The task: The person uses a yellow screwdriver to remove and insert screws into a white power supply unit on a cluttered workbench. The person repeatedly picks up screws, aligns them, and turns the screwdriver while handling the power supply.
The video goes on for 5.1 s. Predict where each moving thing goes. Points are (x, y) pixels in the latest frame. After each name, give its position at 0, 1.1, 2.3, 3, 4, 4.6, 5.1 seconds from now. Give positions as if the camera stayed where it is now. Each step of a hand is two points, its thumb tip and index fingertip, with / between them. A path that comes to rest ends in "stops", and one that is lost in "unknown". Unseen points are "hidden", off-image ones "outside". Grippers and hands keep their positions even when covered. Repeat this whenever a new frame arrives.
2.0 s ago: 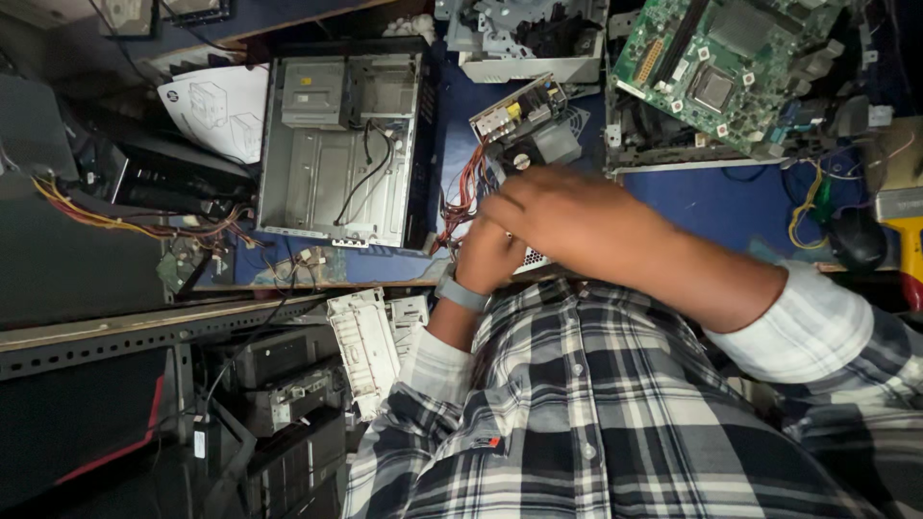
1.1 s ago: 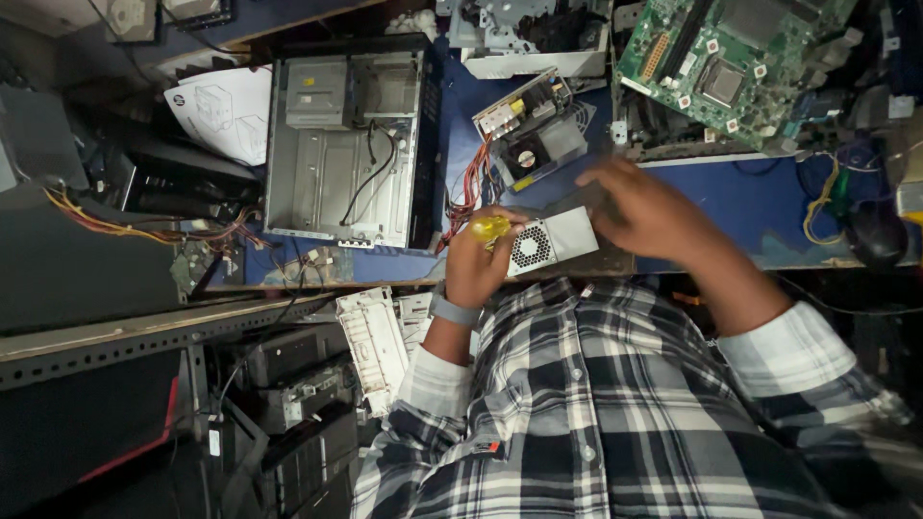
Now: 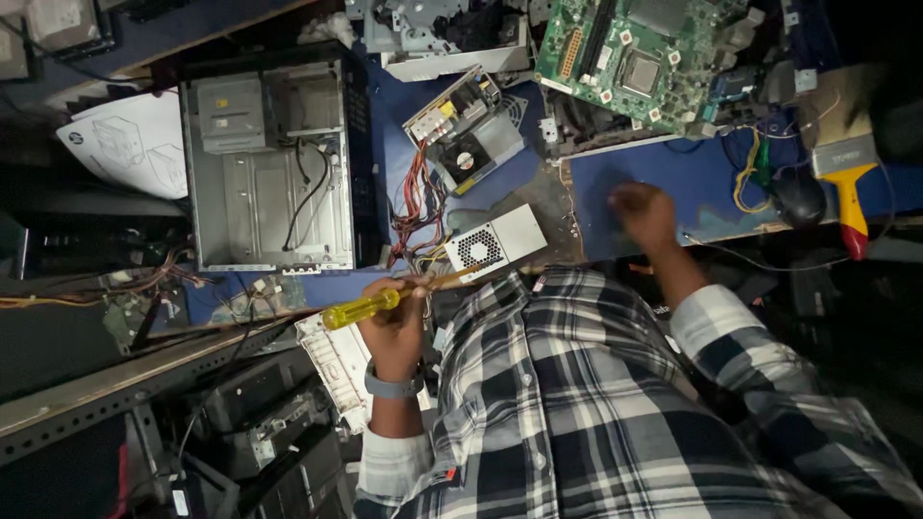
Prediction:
yellow screwdriver: (392, 297) (467, 289) (483, 289) (491, 256) hidden hidden hidden
left hand: (423, 290)/(401, 283) (484, 290)/(480, 276) (496, 275)/(489, 266) (500, 266)/(493, 259) (521, 272)/(529, 255) (543, 269)/(556, 254) (537, 264)/(546, 249)
right hand: (605, 197)/(608, 187) (471, 303)/(430, 279) (471, 308)/(453, 294) (447, 274)/(458, 265) (524, 267)/(560, 283) (532, 248)/(573, 274) (527, 259)/(561, 282)

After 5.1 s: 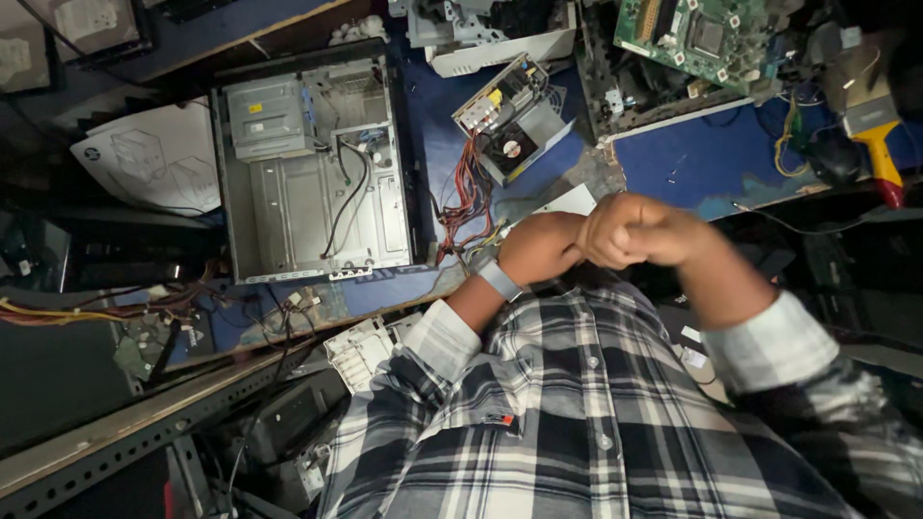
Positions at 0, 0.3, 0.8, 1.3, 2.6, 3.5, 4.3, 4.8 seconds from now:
yellow screwdriver: hidden (609, 218) (607, 216) (610, 219) (594, 255) (484, 196) (505, 225) (446, 235)
left hand: (586, 249)/(594, 233) (589, 242)/(589, 226) (588, 240)/(586, 230) (584, 241)/(588, 231) (582, 254)/(586, 234) (480, 212)/(488, 208) (528, 245)/(535, 236) (494, 241)/(499, 234)
right hand: (612, 225)/(636, 252) (610, 244)/(597, 274) (612, 235)/(618, 212) (620, 203)/(596, 240) (565, 268)/(574, 254) (462, 208)/(480, 223) (562, 207)/(542, 205) (552, 260)/(551, 241)

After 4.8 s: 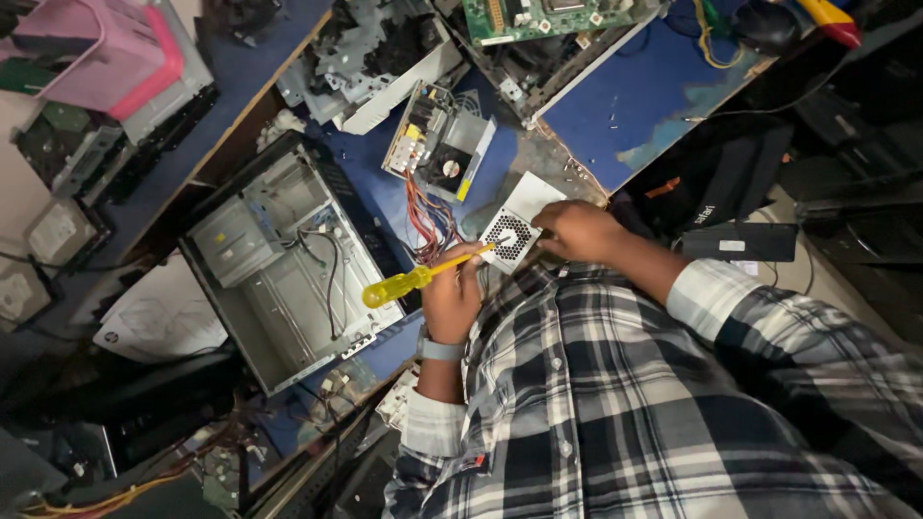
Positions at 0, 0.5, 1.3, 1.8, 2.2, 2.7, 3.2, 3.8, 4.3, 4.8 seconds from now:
yellow screwdriver: (428, 272) (418, 290) (435, 298) (445, 312) (450, 324) (459, 317) (475, 309) (510, 296) (515, 283) (521, 266)
left hand: (475, 258)/(476, 249) (466, 277)/(466, 268) (479, 284)/(473, 273) (488, 293)/(480, 285) (490, 301)/(482, 293) (493, 306)/(486, 290) (504, 297)/(498, 285) (523, 294)/(520, 275) (530, 272)/(525, 254) (530, 265)/(518, 252)
right hand: (545, 246)/(537, 228) (548, 245)/(543, 236) (550, 250)/(549, 234) (556, 250)/(545, 248) (610, 122)/(616, 121) (612, 124)/(617, 119) (609, 122)/(610, 108) (517, 263)/(496, 257) (518, 285)/(549, 262) (506, 318)/(496, 279)

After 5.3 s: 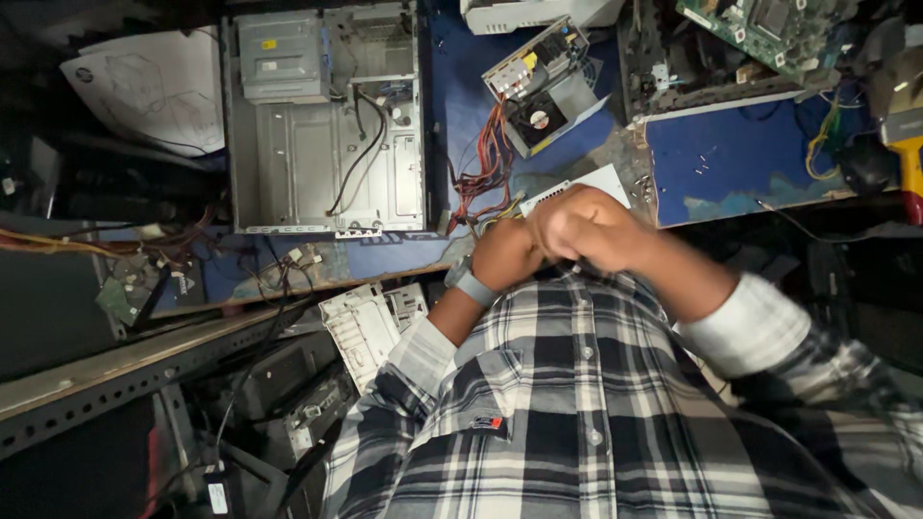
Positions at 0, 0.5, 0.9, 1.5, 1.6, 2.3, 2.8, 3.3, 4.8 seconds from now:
yellow screwdriver: (562, 238) (563, 232) (563, 227) (576, 215) (575, 232) (637, 235) (661, 262) (641, 253) (630, 336)
white power supply unit: (574, 192) (574, 192) (574, 192) (574, 192) (574, 192) (574, 192) (575, 203) (572, 207) (574, 211)
square metal honeycomb fan grille: (549, 196) (549, 196) (549, 196) (549, 196) (549, 196) (549, 196) (558, 211) stops
left hand: (551, 244)/(554, 236) (561, 256)/(562, 237) (558, 243)/(552, 226) (553, 237)/(556, 221) (558, 245)/(557, 223) (542, 251)/(547, 238) (545, 250)/(540, 238) (528, 245)/(532, 230) (569, 269)/(578, 279)
right hand: (553, 212)/(571, 248) (592, 237)/(609, 258) (566, 264)/(571, 234) (594, 218)/(568, 222) (566, 275)/(566, 233) (692, 238)/(686, 252) (698, 246)/(694, 261) (702, 272)/(691, 299) (681, 398)/(681, 370)

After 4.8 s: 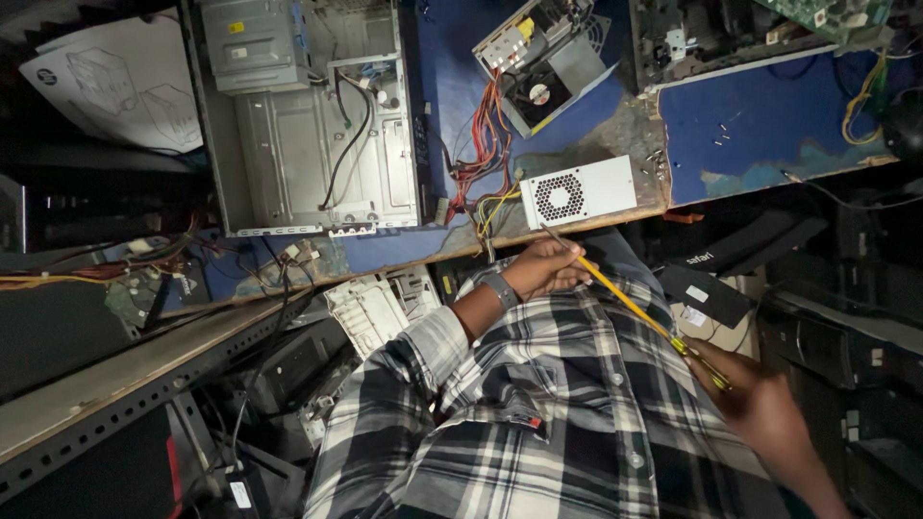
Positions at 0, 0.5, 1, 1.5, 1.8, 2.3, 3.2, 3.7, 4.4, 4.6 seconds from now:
yellow screwdriver: (642, 313) (651, 309) (654, 306) (659, 305) (661, 302) (662, 304) (668, 296) (668, 309) (672, 296) (674, 297)
left hand: (577, 244)/(587, 254) (574, 240)/(587, 237) (571, 232)/(580, 231) (573, 226)/(583, 230) (573, 231)/(584, 226) (569, 231)/(580, 226) (576, 228)/(585, 230) (578, 231)/(586, 226) (560, 215)/(571, 222) (557, 217)/(571, 221)
right hand: (693, 376)/(694, 348) (713, 357)/(703, 343) (699, 367)/(707, 331) (711, 373)/(708, 338) (709, 365)/(706, 330) (699, 360)/(705, 314) (734, 365)/(722, 296) (717, 337)/(719, 297) (751, 365)/(733, 352) (740, 358)/(736, 333)

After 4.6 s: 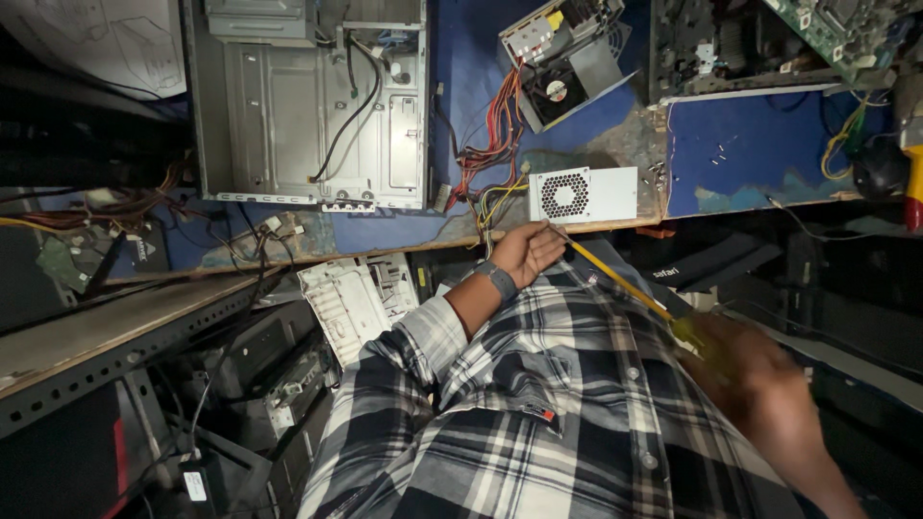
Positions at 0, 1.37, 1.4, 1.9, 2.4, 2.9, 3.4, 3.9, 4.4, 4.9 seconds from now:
yellow screwdriver: (652, 306) (692, 306) (695, 305) (724, 287) (760, 279) (782, 334) (578, 218) (428, 302) (455, 280) (485, 206)
square metal honeycomb fan grille: (564, 195) (564, 195) (564, 195) (564, 195) (564, 195) (564, 195) (564, 195) (542, 186) (573, 87) (578, 89)
left hand: (544, 219)/(557, 223) (536, 222)/(542, 229) (535, 223)/(541, 231) (511, 230)/(496, 236) (573, 207)/(565, 201) (647, 163)/(645, 167) (549, 264)/(534, 277) (454, 330)/(468, 348) (464, 321)/(466, 326) (505, 255)/(492, 248)
right hand: (712, 367)/(710, 344) (753, 376)/(772, 367) (751, 372)/(775, 366) (755, 321)/(763, 295) (792, 294)/(806, 277) (814, 354)/(832, 342) (634, 216)/(631, 178) (551, 214)/(542, 171) (549, 123)/(579, 61) (570, 220)/(577, 193)

